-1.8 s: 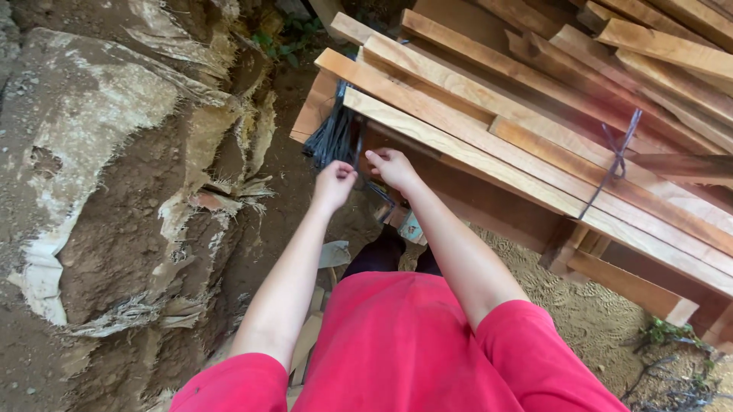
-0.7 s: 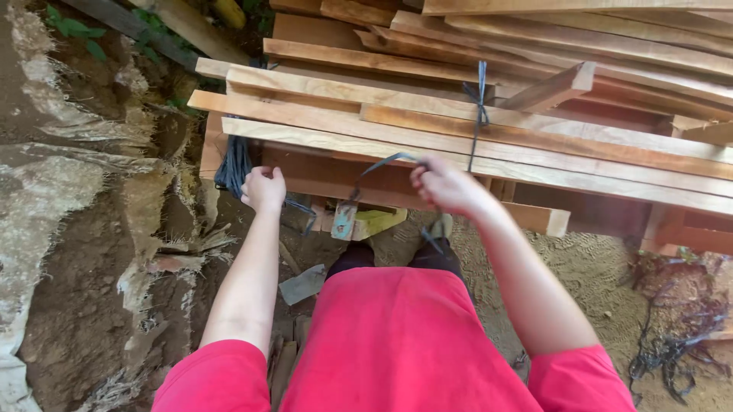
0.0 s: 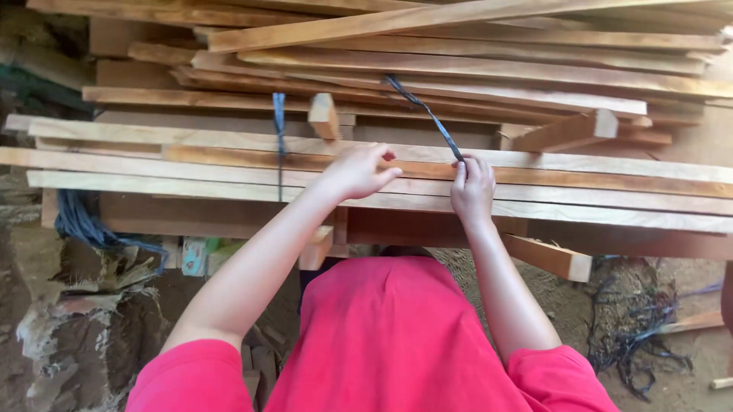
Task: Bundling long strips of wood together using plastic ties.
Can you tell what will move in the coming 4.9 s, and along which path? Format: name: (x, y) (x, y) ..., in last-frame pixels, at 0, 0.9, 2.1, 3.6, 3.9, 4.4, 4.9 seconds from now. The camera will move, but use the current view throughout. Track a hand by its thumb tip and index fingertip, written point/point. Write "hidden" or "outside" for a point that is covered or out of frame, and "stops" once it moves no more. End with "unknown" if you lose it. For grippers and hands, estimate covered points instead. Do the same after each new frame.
black plastic tie strip: (444, 135) (447, 131) (408, 241) (444, 143) (447, 132) (443, 127) (449, 180)
left hand: (394, 171)/(391, 157) (434, 170)/(420, 141) (411, 160)/(402, 142) (449, 152)/(443, 168) (457, 141)/(442, 151) (441, 134)/(434, 157) (441, 135)/(436, 156)
right hand: (459, 164)/(452, 168) (461, 161)/(462, 160) (425, 245)/(422, 243) (447, 231)/(440, 225) (440, 237)/(431, 242) (456, 194)/(450, 210) (467, 147)/(448, 151)

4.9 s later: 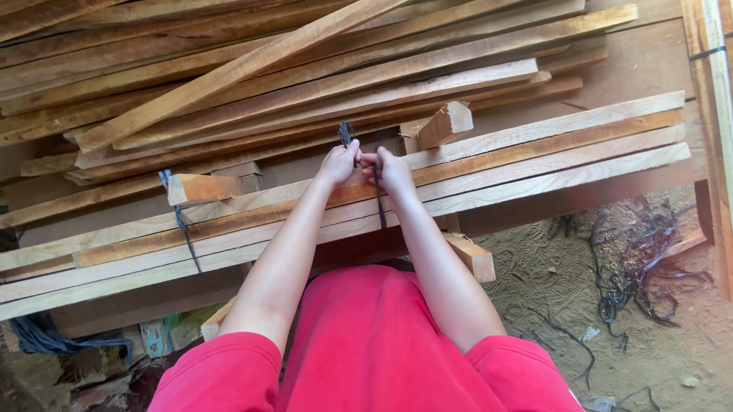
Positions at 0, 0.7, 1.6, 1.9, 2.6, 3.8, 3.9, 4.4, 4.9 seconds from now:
black plastic tie strip: (377, 183) (358, 163) (363, 166) (389, 171) (372, 169) (357, 145) (354, 147) (367, 167) (365, 150)
left hand: (358, 140)/(361, 161) (360, 138)/(359, 159) (358, 163)/(363, 164) (363, 151)/(362, 170) (364, 149)/(363, 168) (355, 154)/(357, 154) (359, 156)/(359, 156) (368, 145)/(365, 147) (366, 147)/(365, 164)
right hand: (379, 148)/(364, 156) (358, 180)/(367, 165) (374, 167)/(369, 164) (384, 188)/(372, 188) (361, 135)/(359, 135) (361, 167)/(360, 163) (362, 167)/(360, 163) (363, 165)/(364, 167) (360, 159)/(366, 163)

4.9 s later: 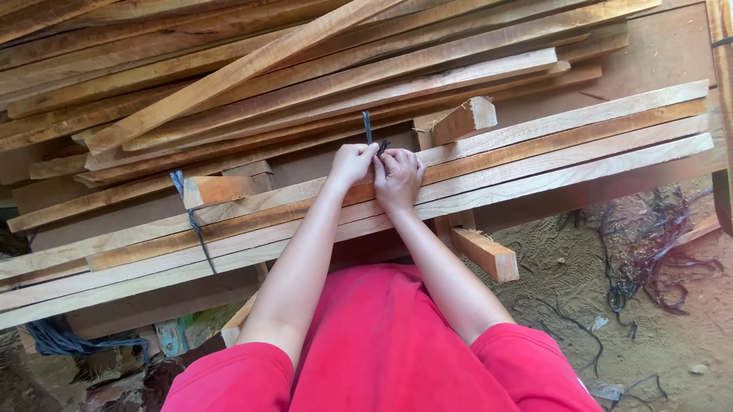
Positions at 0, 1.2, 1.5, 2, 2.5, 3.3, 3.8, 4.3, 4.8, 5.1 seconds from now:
black plastic tie strip: (374, 149) (370, 155) (371, 156) (374, 159) (371, 161) (373, 177) (372, 173) (366, 162) (366, 164) (372, 163)
left hand: (375, 146)/(374, 163) (370, 164)/(371, 162) (370, 165)/(370, 162) (369, 166)/(371, 161) (370, 166)/(372, 162) (372, 162)/(369, 165) (373, 163)/(368, 167) (365, 150)/(366, 154) (365, 144)/(365, 153) (375, 148)/(374, 155)
right hand: (371, 158)/(376, 162) (374, 166)/(370, 157) (377, 167)/(369, 156) (380, 164)/(374, 156) (381, 164)/(373, 158) (378, 176)/(371, 177) (375, 180)/(371, 172) (374, 168)/(366, 157) (369, 179)/(367, 180) (370, 181)/(368, 179)

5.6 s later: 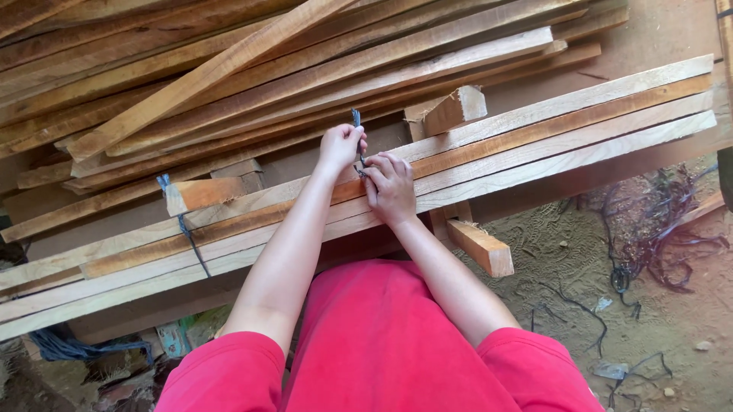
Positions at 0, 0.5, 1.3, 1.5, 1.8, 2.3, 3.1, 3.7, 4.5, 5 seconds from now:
black plastic tie strip: (361, 162) (360, 156) (363, 160) (364, 162) (367, 160) (360, 148) (366, 150) (360, 155) (367, 142) (362, 152)
left hand: (363, 130)/(368, 140) (363, 130)/(369, 137) (361, 125)/(369, 135) (360, 123)/(368, 132) (368, 126)/(370, 139) (360, 141)/(368, 156) (366, 142)/(370, 145) (360, 137)/(368, 145) (365, 151)/(367, 153) (361, 146)/(364, 150)
right hand: (363, 175)/(362, 173) (366, 161)/(365, 169) (358, 176)/(358, 177) (358, 174)/(359, 174) (360, 174)/(362, 174) (364, 178)/(363, 171) (369, 133)/(367, 149) (351, 169)/(356, 177) stops

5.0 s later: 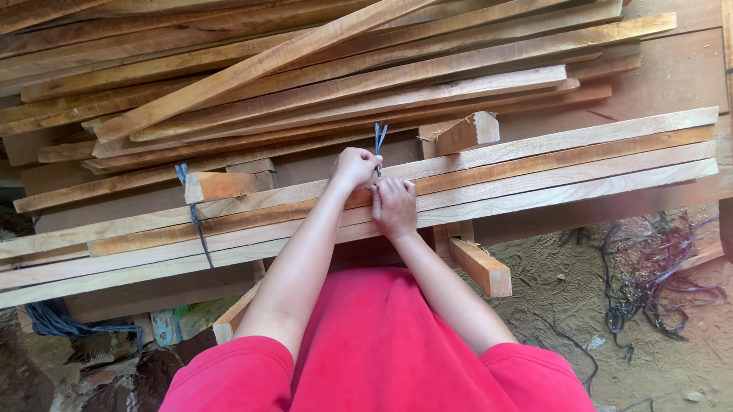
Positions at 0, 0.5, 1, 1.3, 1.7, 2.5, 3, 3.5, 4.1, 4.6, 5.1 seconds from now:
right hand: (371, 184)/(375, 190) (387, 151)/(384, 155) (380, 175)/(384, 169) (380, 172)/(384, 170) (383, 168)/(385, 172) (383, 170)/(384, 165) (382, 172)/(384, 168) (383, 170)/(387, 169) stops

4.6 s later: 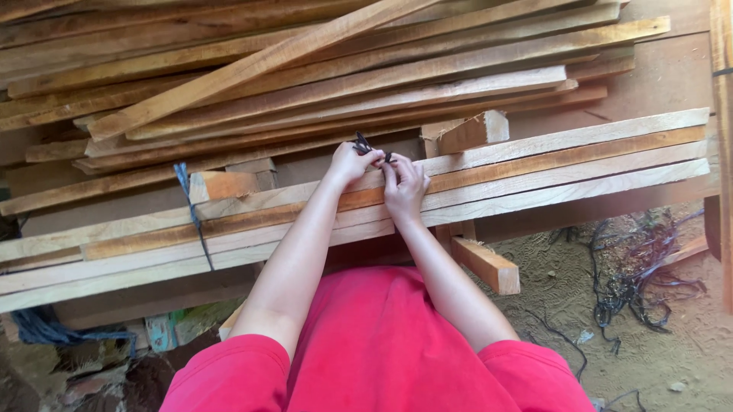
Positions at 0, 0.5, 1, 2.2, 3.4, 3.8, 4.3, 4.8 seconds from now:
black plastic tie strip: (378, 156) (380, 165) (379, 164) (389, 166) stops
right hand: (383, 163)/(381, 164) (383, 165)/(382, 166) (375, 168)/(379, 160) (385, 158)/(385, 160) (386, 162)/(382, 155) (386, 162)/(384, 160) (386, 166)/(387, 167) (387, 165)/(390, 151)

